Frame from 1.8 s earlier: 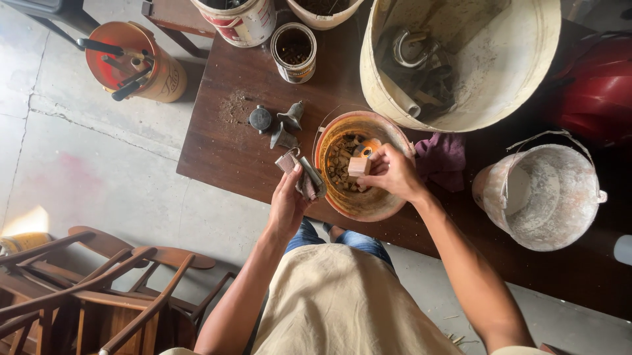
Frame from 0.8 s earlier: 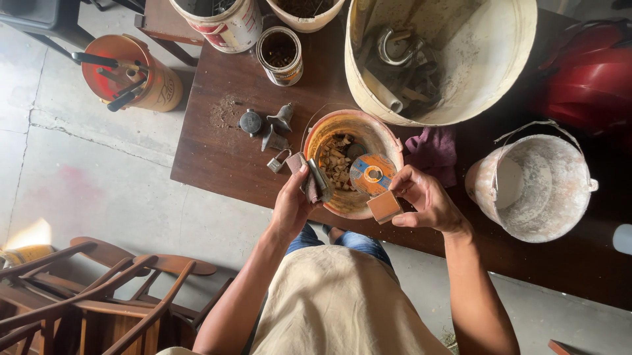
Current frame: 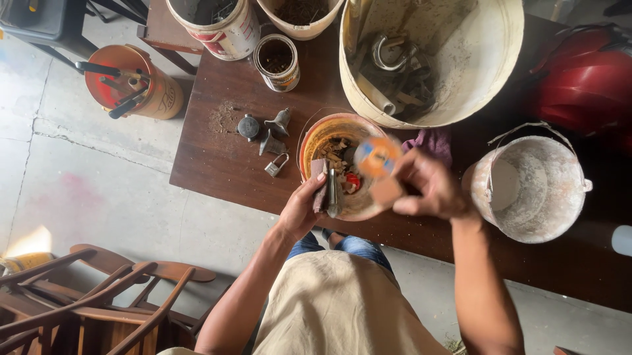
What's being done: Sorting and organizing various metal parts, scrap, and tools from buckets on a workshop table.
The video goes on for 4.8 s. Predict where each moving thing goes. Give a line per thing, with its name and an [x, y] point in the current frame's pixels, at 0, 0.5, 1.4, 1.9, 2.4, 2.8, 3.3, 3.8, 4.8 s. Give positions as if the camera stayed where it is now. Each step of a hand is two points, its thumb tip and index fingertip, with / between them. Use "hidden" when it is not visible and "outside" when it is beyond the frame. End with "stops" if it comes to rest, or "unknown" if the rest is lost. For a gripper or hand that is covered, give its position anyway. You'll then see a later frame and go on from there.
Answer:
bundle of sandpaper and flat metal pieces: [325, 188] [321, 183] [344, 171] [357, 178] [445, 144] hidden hidden hidden hidden
small tan square block: [386, 191] [438, 91] [414, 89] stops
cutting disc with orange and blue label: [378, 158] [449, 73] [433, 79] stops
white square piece: hidden hidden hidden hidden hidden [456, 82] [391, 180] [389, 175] [384, 164]
small orange bucket of scrap: [348, 167] [348, 167] [348, 167] [348, 167] [348, 167] [348, 167] [348, 167] [348, 167] [329, 162]
left hand: [321, 176]/[338, 176] [314, 171]/[329, 173] [342, 168]/[341, 157] [356, 176]/[361, 164] [349, 173]/[358, 165] [340, 180]/[354, 173] [306, 176]/[313, 168] [289, 184]/[292, 177] [304, 196]/[307, 189]
right hand: [401, 206]/[396, 176] [443, 104]/[452, 78] [345, 193]/[350, 162] [356, 200]/[362, 172] [440, 151]/[431, 130] [446, 61]/[456, 64] [386, 174]/[385, 162] [351, 165]/[353, 152] [407, 161]/[416, 148]

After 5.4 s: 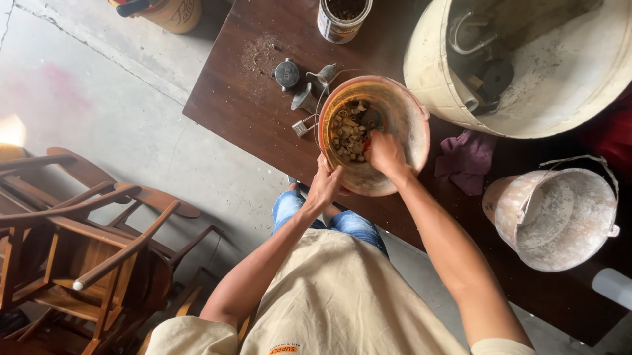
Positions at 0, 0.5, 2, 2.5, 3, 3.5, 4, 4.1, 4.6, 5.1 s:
red plastic piece: [367, 144] [376, 145] [434, 130] hidden hidden hidden hidden hidden hidden hidden
small orange bucket of scrap: [373, 136] [377, 137] [371, 138] [370, 140] [372, 141] [382, 146] stops
dark round-topped metal part: [286, 74] [286, 74] [286, 74] [286, 74] [286, 74] [286, 74] [314, 103] [310, 107] [289, 114] [278, 98]
left hand: [341, 166]/[327, 149] [349, 163]/[324, 137] [326, 144]/[315, 134] [322, 145]/[310, 137] [323, 144]/[312, 138] [300, 115]/[283, 90] [317, 125]/[318, 88] [315, 127]/[313, 91] [304, 122]/[296, 102] [292, 114]/[289, 88]
right hand: [380, 147]/[374, 141] [393, 147]/[393, 145] [437, 145]/[439, 141] [361, 150]/[353, 144] [388, 143]/[377, 136] [336, 186]/[342, 162] [333, 193]/[346, 167] [335, 190]/[345, 169] [285, 192]/[288, 182] [310, 150]/[305, 131]

